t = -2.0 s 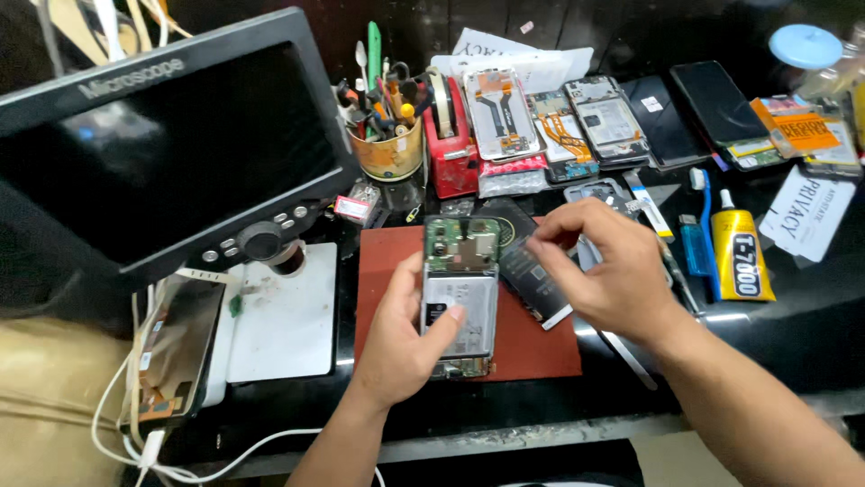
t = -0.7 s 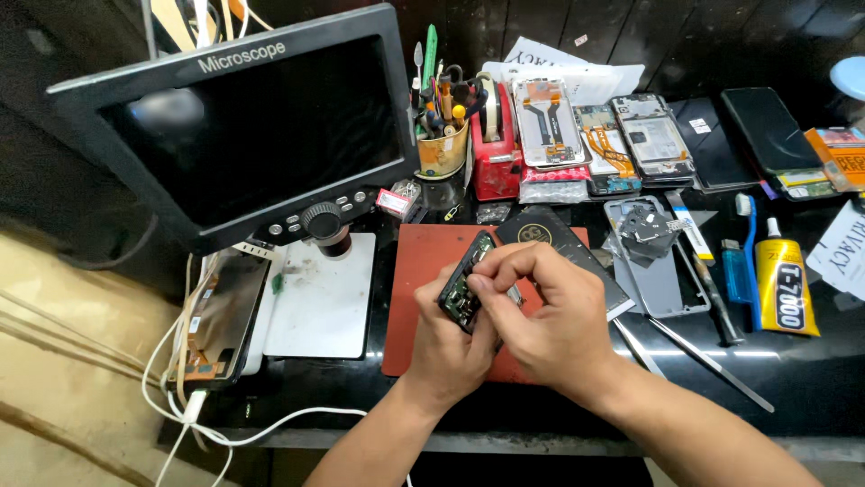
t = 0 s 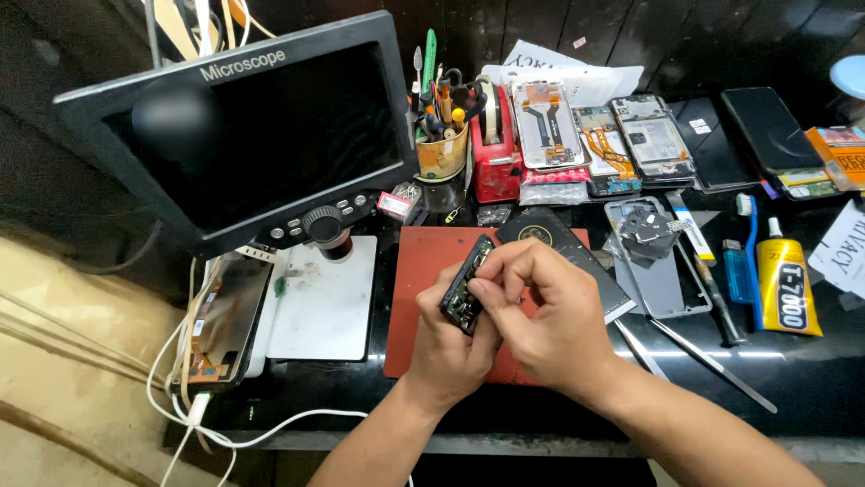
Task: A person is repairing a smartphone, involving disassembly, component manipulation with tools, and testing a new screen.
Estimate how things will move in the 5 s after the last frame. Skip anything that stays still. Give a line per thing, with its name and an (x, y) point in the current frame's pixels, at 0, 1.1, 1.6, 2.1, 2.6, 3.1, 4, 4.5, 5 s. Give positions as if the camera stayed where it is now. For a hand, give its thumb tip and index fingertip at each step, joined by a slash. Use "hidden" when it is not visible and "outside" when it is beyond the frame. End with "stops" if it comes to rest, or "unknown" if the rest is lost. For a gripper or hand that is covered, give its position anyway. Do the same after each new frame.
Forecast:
opened smartphone with exposed battery and board: (470, 285) (477, 304) (478, 305) (474, 288) (475, 293) (466, 296) (496, 318) (498, 320) (509, 323)
pointed metal tweezers: (714, 365) (714, 365) (714, 365) (714, 365) (714, 365) (714, 365) (714, 365) (714, 365) (698, 354)
left hand: (491, 302)/(465, 279) (494, 308)/(464, 285) (491, 306)/(464, 281) (489, 307)/(455, 276) (496, 311)/(459, 293) (463, 280)/(434, 258) (496, 301)/(484, 273) (497, 302)/(488, 274) (507, 309)/(499, 277)
right hand: (479, 285)/(518, 304) (494, 281)/(514, 291) (492, 282)/(531, 294) (491, 290)/(526, 298) (493, 298)/(524, 321) (589, 228)/(625, 240) (669, 228)/(650, 214) (671, 229)/(649, 215) (585, 260)/(591, 258)

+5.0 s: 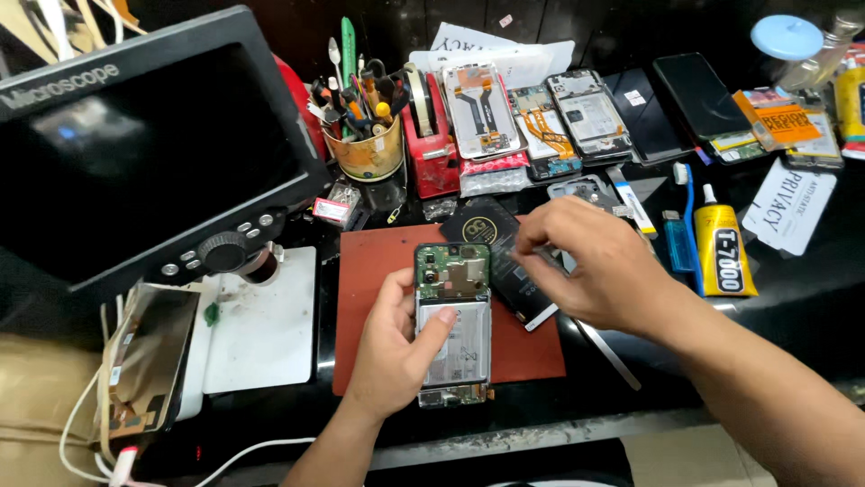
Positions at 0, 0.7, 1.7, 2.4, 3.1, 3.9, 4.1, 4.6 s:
pointed metal tweezers: (645, 329) (622, 316) (514, 279) (499, 272) (500, 270) (483, 275) (487, 272) (498, 276)
left hand: (449, 310)/(439, 276) (457, 318)/(446, 283) (463, 324)/(455, 288) (457, 320)/(449, 284) (455, 317)/(446, 284) (451, 314)/(440, 282) stops
right hand: (521, 250)/(526, 248) (623, 336)/(623, 323) (518, 288)/(522, 274) (504, 285)/(509, 280) (502, 285)/(503, 277) (486, 288)/(494, 286) (490, 287)/(497, 281) (473, 271)/(471, 251)

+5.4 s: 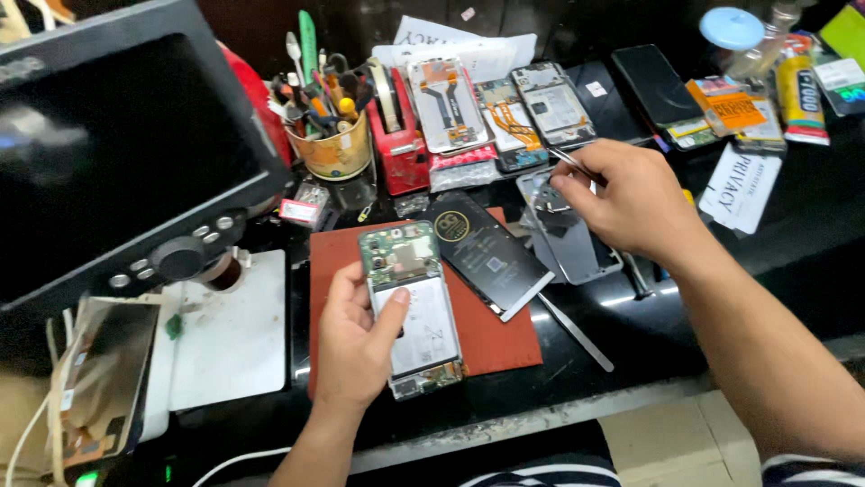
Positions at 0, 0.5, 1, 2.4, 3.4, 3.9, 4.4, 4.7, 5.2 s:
opened smartphone with exposed battery and board: (411, 310) (416, 302) (411, 301) (374, 234) (395, 197) (392, 195) (402, 207) (380, 189) (374, 189)
pointed metal tweezers: (578, 165) (572, 223) (574, 217) (566, 200) (568, 201) (568, 200) (560, 204) (530, 251) (482, 256)
left hand: (406, 294)/(390, 265) (403, 294)/(390, 259) (398, 291)/(386, 260) (370, 249)/(350, 204) (390, 215)/(370, 168) (387, 214)/(370, 166) (398, 225)/(378, 184) (400, 231)/(364, 173) (400, 239)/(351, 172)
right hand: (559, 183)/(561, 184) (571, 234)/(575, 229) (575, 234)/(581, 230) (567, 211)/(547, 188) (577, 212)/(559, 191) (576, 211)/(559, 190) (570, 211)/(552, 195) (517, 258)/(511, 240) (479, 263)/(472, 254)

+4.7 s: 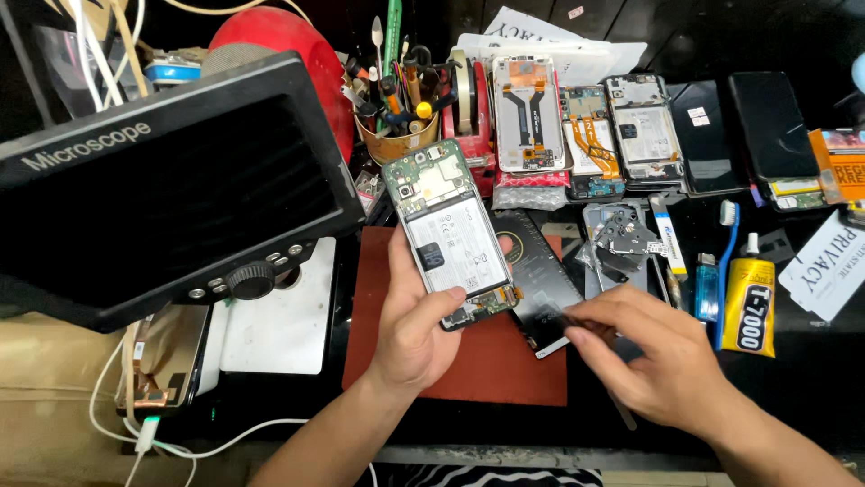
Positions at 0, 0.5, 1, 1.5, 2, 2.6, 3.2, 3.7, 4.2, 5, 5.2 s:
pointed metal tweezers: (589, 329) (538, 321) (532, 316) (535, 322) (532, 323) (527, 322) (518, 316) (512, 317) (517, 315) (545, 301) (555, 304)
right hand: (574, 331)/(571, 311) (533, 326)/(527, 316) (530, 322)/(527, 309) (529, 331)/(526, 316) (532, 330)/(529, 318) (522, 325)/(517, 312) (521, 323)/(519, 309) (518, 326)/(516, 312) (523, 327)/(521, 310) (548, 316)/(545, 299) (553, 313)/(553, 295)

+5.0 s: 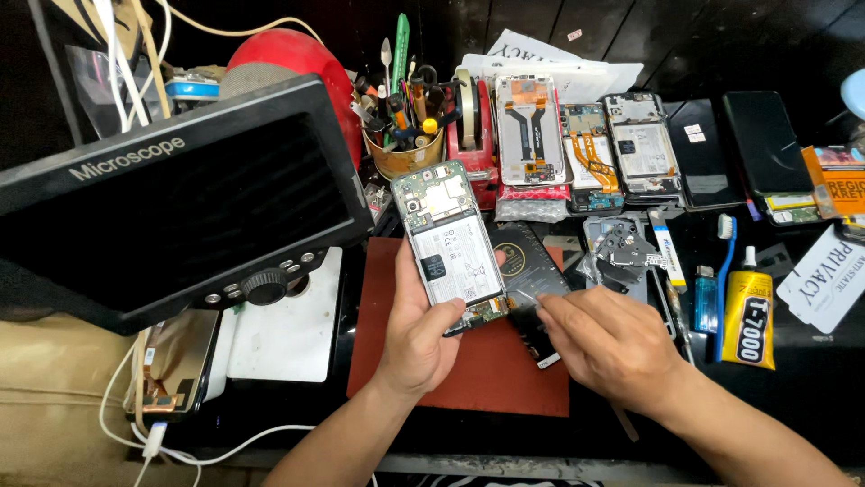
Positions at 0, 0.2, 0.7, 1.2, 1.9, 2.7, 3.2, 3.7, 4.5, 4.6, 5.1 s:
opened smartphone with exposed battery and board: (450, 249) (445, 247) (440, 243) (448, 244) (453, 259) (465, 253) stops
pointed metal tweezers: (539, 303) (549, 306) (515, 331) (516, 309) (534, 281) (540, 336) (542, 342) stops
left hand: (464, 300)/(432, 219) (461, 298)/(427, 219) (459, 299)/(420, 220) (472, 310)/(431, 239) (480, 320)/(439, 258) (484, 318)/(445, 235) (485, 318)/(448, 236) (484, 318)/(450, 234) (480, 316)/(446, 232) stops
right hand: (542, 318)/(539, 301) (547, 314)/(547, 297) (506, 335)/(505, 327) (493, 313)/(512, 302) (490, 305)/(523, 297) (541, 344)/(529, 320) (543, 349)/(532, 331) (541, 351)/(533, 335) (533, 349)/(525, 334) stops

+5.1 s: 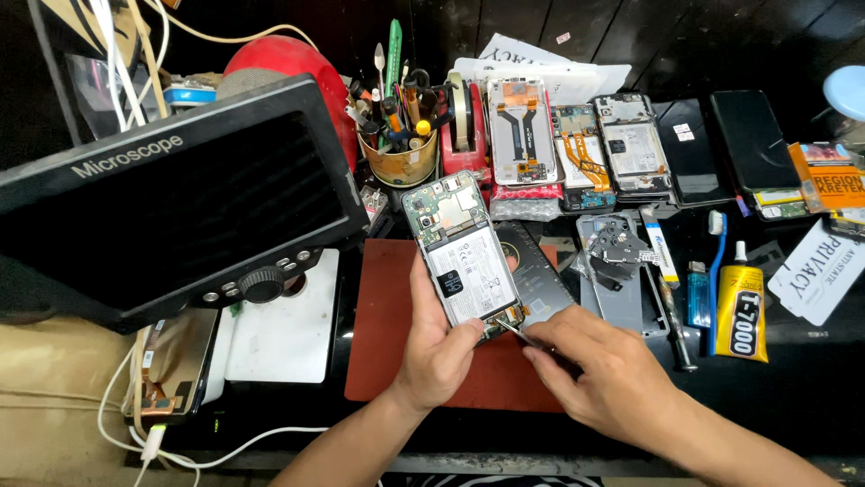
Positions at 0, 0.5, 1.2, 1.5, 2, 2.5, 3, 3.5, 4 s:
pointed metal tweezers: (535, 344) (531, 340) (534, 327) (528, 355) (521, 333) (541, 360) (554, 355) (558, 335) (562, 332)
left hand: (479, 320)/(442, 236) (479, 319)/(442, 236) (499, 324)/(447, 241) (486, 324)/(443, 240) (486, 324)/(441, 238) (478, 321)/(419, 237) stops
right hand: (531, 351)/(524, 336) (524, 350)/(522, 334) (527, 331)/(520, 306) (520, 327)/(502, 305) (516, 315)/(497, 305) (513, 363)/(497, 313) (512, 364)/(496, 315) (514, 350)/(499, 315) (514, 338)/(502, 313)

